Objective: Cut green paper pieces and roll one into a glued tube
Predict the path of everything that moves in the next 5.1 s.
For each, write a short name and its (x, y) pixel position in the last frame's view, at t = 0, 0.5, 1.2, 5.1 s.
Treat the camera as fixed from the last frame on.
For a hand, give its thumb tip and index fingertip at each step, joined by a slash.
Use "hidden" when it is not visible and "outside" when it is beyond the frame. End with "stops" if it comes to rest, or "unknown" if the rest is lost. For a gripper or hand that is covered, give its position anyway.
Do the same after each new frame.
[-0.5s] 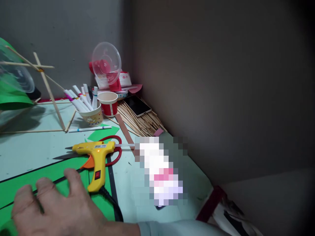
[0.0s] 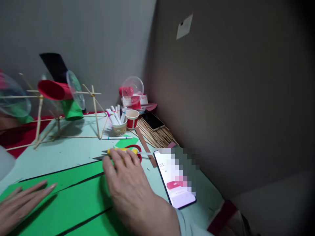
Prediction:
yellow hot glue gun: (125, 153) (125, 153) (125, 153) (132, 148)
smartphone with timer display: (174, 178) (176, 171) (185, 172) (185, 172)
right hand: (114, 175)/(106, 158) (161, 177)/(151, 157) (130, 176)/(122, 158) (112, 172)/(112, 176)

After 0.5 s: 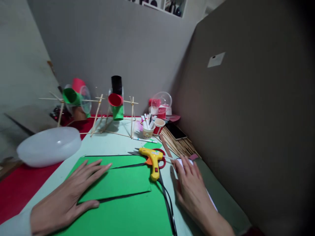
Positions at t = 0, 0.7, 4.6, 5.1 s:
yellow hot glue gun: (154, 159) (154, 159) (159, 150) (159, 150)
right hand: (182, 181)/(175, 161) (159, 172)/(154, 155) (144, 165)/(144, 168) (143, 163)/(144, 168)

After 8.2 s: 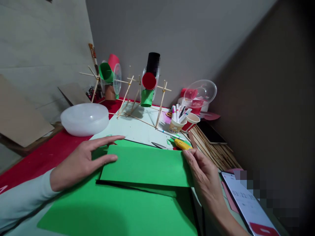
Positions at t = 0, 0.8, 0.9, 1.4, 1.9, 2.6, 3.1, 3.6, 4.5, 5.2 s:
green paper strip: (147, 166) (129, 177) (125, 178) (150, 182) (154, 178) (152, 171) (151, 170) (150, 167) (155, 162) (156, 163)
left hand: (117, 156)/(123, 137) (107, 134)/(109, 126) (109, 131)/(112, 121) (149, 151)/(149, 134) (148, 159)/(150, 146) (150, 164)/(148, 141) (151, 168)/(149, 144) (151, 163)/(145, 142) (141, 149)/(142, 153) (146, 161)/(142, 169)
right hand: (185, 152)/(185, 163) (175, 170)/(173, 171) (176, 170)/(175, 176) (174, 158)/(170, 162) (179, 165)/(167, 167) (176, 184)/(161, 172) (160, 177)/(158, 170) (161, 170)/(168, 153) (170, 164)/(179, 148) (173, 160)/(181, 147)

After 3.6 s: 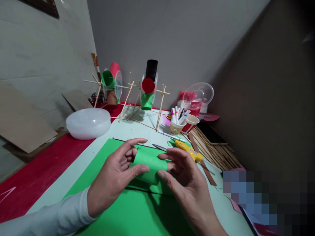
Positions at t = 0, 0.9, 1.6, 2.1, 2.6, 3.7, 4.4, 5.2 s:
green paper strip: (150, 165) (154, 161) (156, 162) (157, 163) (154, 159) (155, 153) (158, 157) (157, 158)
left hand: (151, 162)/(145, 142) (141, 149)/(143, 153) (147, 161)/(142, 168) (147, 169)/(139, 185) (148, 161)/(140, 175) (145, 158)/(145, 162) (135, 171)/(146, 172) (149, 160)/(139, 168)
right hand: (161, 169)/(167, 152) (169, 163)/(178, 147) (172, 158)/(180, 146) (173, 157)/(181, 146) (172, 160)/(180, 146) (168, 171)/(170, 174) (174, 173)/(169, 176) (168, 166)/(167, 171)

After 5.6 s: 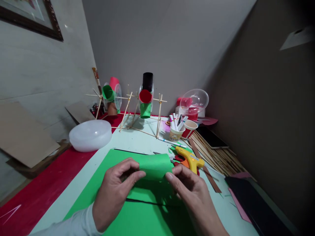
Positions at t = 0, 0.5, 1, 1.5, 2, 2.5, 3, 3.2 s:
green paper strip: (156, 167) (150, 178) (150, 179) (140, 183) (141, 233) (141, 224) (164, 171) (162, 173)
left hand: (146, 170)/(140, 174) (139, 166)/(140, 173) (140, 161)/(137, 174) (142, 161)/(138, 168) (151, 197)/(156, 203) (153, 187)/(156, 186) (153, 174)/(144, 192) (154, 175)/(143, 191)
right hand: (166, 172)/(171, 182) (160, 178)/(171, 190) (158, 182)/(168, 198) (160, 181)/(163, 212) (149, 202)/(149, 186) (152, 190)/(153, 175) (181, 163)/(184, 155) (179, 167)/(184, 158)

